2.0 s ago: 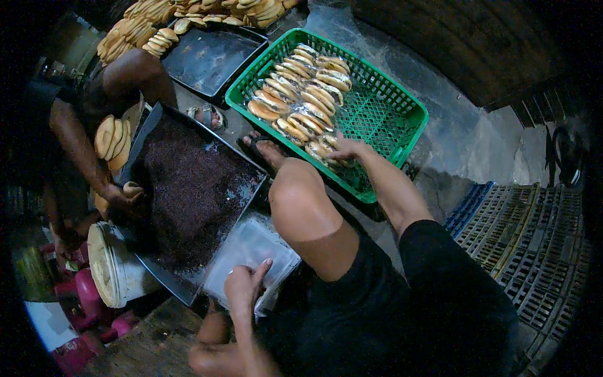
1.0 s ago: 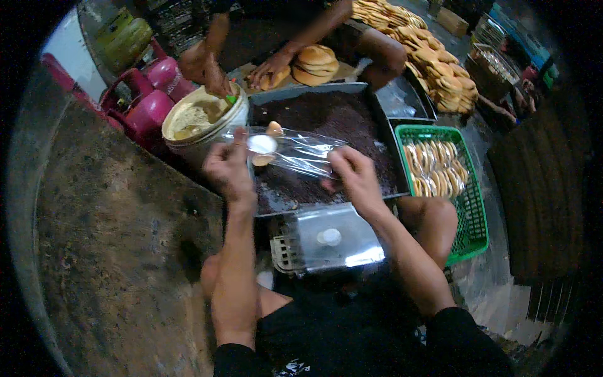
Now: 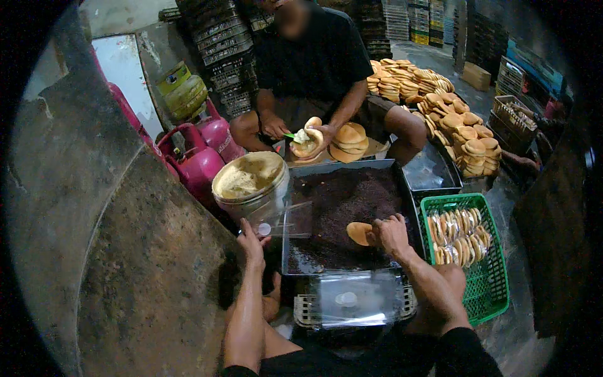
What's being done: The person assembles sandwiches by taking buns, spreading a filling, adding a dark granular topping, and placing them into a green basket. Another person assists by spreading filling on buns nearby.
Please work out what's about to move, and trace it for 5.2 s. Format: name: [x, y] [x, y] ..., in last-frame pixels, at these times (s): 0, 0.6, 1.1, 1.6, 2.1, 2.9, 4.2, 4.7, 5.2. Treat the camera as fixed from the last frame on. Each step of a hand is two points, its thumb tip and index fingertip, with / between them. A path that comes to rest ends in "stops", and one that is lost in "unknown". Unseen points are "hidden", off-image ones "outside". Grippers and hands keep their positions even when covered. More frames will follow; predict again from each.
folded filled bun: [362, 234] [387, 227] [386, 219] [387, 221] [348, 225] [471, 275] hidden hidden [458, 287]
clear plastic bag: [281, 222] [320, 223] [318, 215] [320, 227] [344, 228] [472, 275] hidden hidden [458, 287]
folded filled bun: [307, 139] [307, 139] [307, 139] [307, 139] [307, 139] [307, 139] [302, 216] [325, 225] [376, 224]
clear plastic bag: hidden hidden hidden hidden hidden [359, 296] [208, 208] [267, 211] [323, 207]
left hand: [239, 219]/[248, 224] [286, 194]/[291, 205] [277, 200]/[291, 205] [281, 211]/[296, 223] [327, 227]/[325, 221] [379, 305]/[354, 308] [232, 216]/[239, 213] [219, 208]/[213, 209] [272, 204]/[278, 199]
right hand: [370, 232]/[375, 221] [415, 208]/[414, 200] [419, 201]/[408, 204] [416, 201]/[406, 203] [384, 224]/[386, 209] [468, 284]/[476, 277] [296, 228]/[324, 213] [337, 213]/[345, 206] [405, 204]/[407, 190]

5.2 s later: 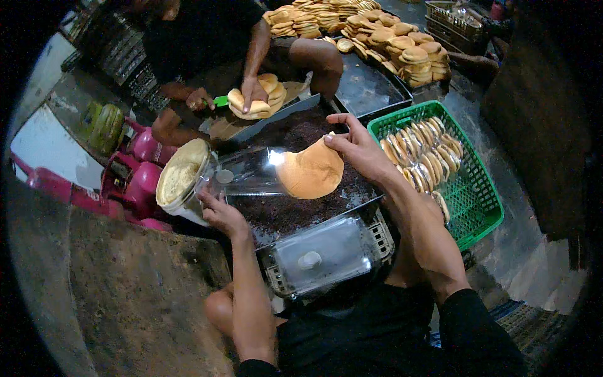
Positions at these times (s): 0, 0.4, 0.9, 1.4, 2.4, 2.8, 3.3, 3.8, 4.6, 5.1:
folded filled bun: [311, 170] [348, 161] [319, 152] [292, 166] [265, 158] [282, 158] [289, 170] [420, 132] [447, 192] [447, 192]
clear plastic bag: [247, 173] [236, 167] [271, 145] [247, 158] [239, 141] [267, 150] [295, 164] [420, 132] [447, 192] [447, 192]
clear plastic bag: hidden hidden hidden hidden hidden hidden hidden hidden [310, 216] [270, 209]
left hand: [192, 194]/[202, 185] [178, 168]/[196, 163] [228, 166]/[229, 151] [286, 179]/[239, 164] [272, 171]/[255, 159] [262, 171]/[243, 152] [262, 190]/[291, 174] [394, 160]/[378, 154] [321, 227]/[314, 238] [226, 201]/[236, 206]
right hand: [325, 139]/[327, 122] [365, 128]/[361, 116] [352, 127]/[351, 115] [322, 157]/[334, 138] [304, 167]/[322, 147] [316, 159]/[332, 138] [320, 176]/[322, 165] [428, 151]/[440, 123] [330, 215]/[335, 201] [297, 196]/[298, 207]

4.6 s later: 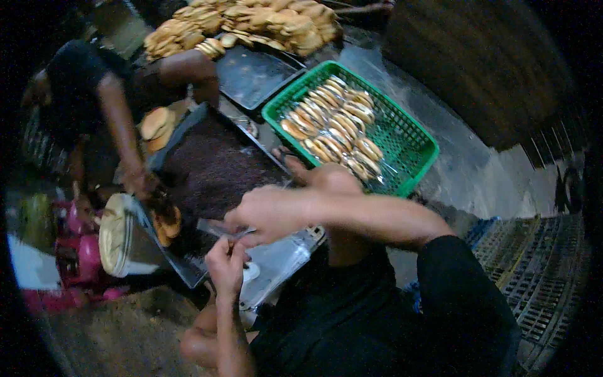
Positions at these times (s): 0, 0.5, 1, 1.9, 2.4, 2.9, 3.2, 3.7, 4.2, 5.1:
folded filled bun: [171, 219] [171, 219] [167, 206] [189, 187] [349, 119] [376, 139] hidden hidden hidden [381, 142]
clear plastic bag: [224, 231] [193, 231] [137, 268] [192, 182] [349, 120] [376, 140] hidden hidden hidden [381, 142]
folded filled bun: hidden [127, 152] [127, 152] [127, 152] [127, 152] [127, 152] [127, 152] [127, 152] [158, 208] [204, 191]
clear plastic bag: hidden hidden hidden hidden hidden [267, 247] [226, 260] [177, 236] [126, 265] [223, 169]
left hand: [242, 236]/[241, 248] [150, 246]/[161, 246] [115, 302]/[117, 284] [173, 216]/[183, 193] [271, 176]/[263, 183] [278, 261]/[272, 278] [254, 253]/[259, 267] [166, 239]/[177, 234] [141, 296]/[147, 283] [178, 215]/[185, 197]
right hand: [237, 226]/[240, 208] [202, 218]/[210, 227] [179, 222]/[169, 202] [227, 191]/[218, 151] [357, 132]/[363, 116] [356, 118]/[366, 125] [288, 224]/[259, 176] [226, 213]/[227, 212] [180, 223]/[173, 200] [216, 204]/[199, 155]

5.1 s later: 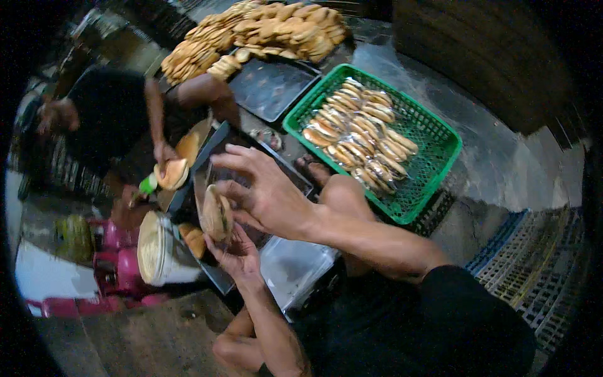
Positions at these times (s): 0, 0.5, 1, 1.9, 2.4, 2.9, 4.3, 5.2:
folded filled bun: [217, 213] [406, 119] [396, 126] stops
clear plastic bag: [217, 203] [408, 120] [396, 126] stops
folded filled bun: [172, 173] [172, 173] [172, 173] [198, 217] [258, 186] [267, 209] [313, 118] [392, 117]
clear plastic bag: hidden [292, 258] [248, 243] [180, 278] [190, 245] [204, 242] [310, 119] [392, 116]
left hand: [206, 230]/[212, 213] [307, 253]/[291, 269] [289, 238]/[292, 244] [170, 300]/[174, 287] [166, 280]/[176, 266] [171, 270]/[191, 256] [271, 159]/[269, 157] [289, 258]/[285, 271]
right hand: [234, 221]/[212, 182] [402, 128]/[409, 113] [273, 237]/[276, 221] [199, 240]/[199, 210] [244, 166]/[242, 152] [263, 174]/[260, 166] [323, 129]/[322, 100] [372, 117]/[373, 103]

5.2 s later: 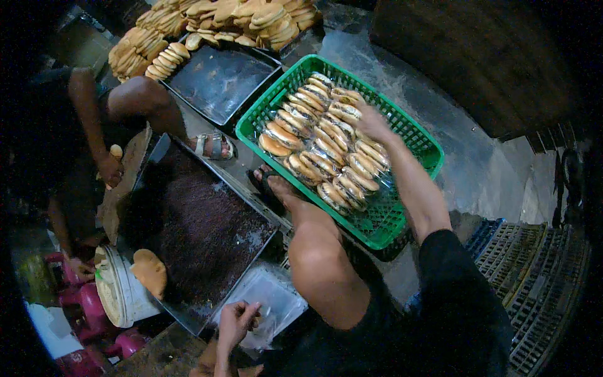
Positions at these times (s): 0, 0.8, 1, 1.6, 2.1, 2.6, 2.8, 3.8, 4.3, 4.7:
folded filled bun: [151, 270] [151, 270] [151, 270] [177, 279] [177, 330] [264, 183] [396, 188] [365, 268] hidden hidden
clear plastic bag: [259, 320] [199, 312] [182, 322] [149, 332] [175, 343] [263, 181] [395, 187] [365, 268] hidden hidden
folded filled bun: hidden [89, 241] [89, 241] [89, 241] [89, 241] [89, 241] [89, 241] [89, 241] [89, 241] [155, 271]
clear plastic bag: hidden hidden hidden hidden hidden hidden [260, 310] [174, 307] [174, 309] [124, 352]
left hand: [256, 304]/[255, 316] [173, 318]/[188, 312] [158, 318]/[168, 315] [145, 338]/[151, 325] [160, 329]/[159, 298] [213, 234]/[206, 215] [252, 290]/[243, 300] [191, 303]/[209, 306] [145, 318]/[155, 308] [131, 354]/[138, 351]
right hand: [344, 128]/[345, 109] [231, 313]/[233, 299] [195, 299]/[207, 301] [180, 262]/[186, 245] [188, 292]/[184, 256] [288, 200]/[281, 156] [382, 183]/[401, 164] [185, 311]/[187, 297] [191, 300]/[203, 303] [169, 287]/[156, 266]

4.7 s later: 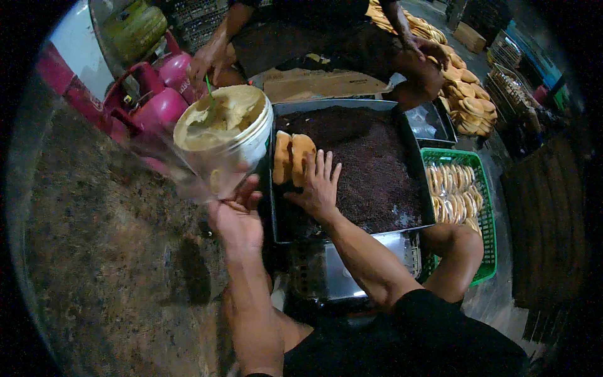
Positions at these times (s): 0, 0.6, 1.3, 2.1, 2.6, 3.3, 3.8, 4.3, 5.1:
folded filled bun: [302, 158] [431, 194] [451, 182] hidden hidden hidden hidden hidden [439, 277]
clear plastic bag: [193, 170] [331, 171] [427, 173] hidden hidden hidden hidden hidden [439, 277]
folded filled bun: [282, 156] [282, 156] [282, 156] [282, 156] [282, 156] [281, 140] [400, 181] [416, 195] [477, 266]
clear plastic bag: hidden hidden hidden [364, 256] [395, 199] [309, 124] [323, 147] [404, 194] [473, 267]
left hand: [198, 181]/[219, 189] [274, 167]/[291, 177] [456, 181]/[439, 177] [368, 254]/[351, 260] [360, 198]/[366, 200] [234, 141]/[256, 131] [236, 138]/[266, 134] [376, 194]/[361, 168] [356, 275]/[334, 276]
right hand: [293, 182]/[312, 157] [477, 190]/[462, 166] [471, 218]/[492, 188] [449, 198]/[455, 189] [425, 218]/[418, 219] [283, 178]/[288, 148] [429, 176]/[419, 163] [452, 211]/[452, 179] [474, 254]/[488, 261]

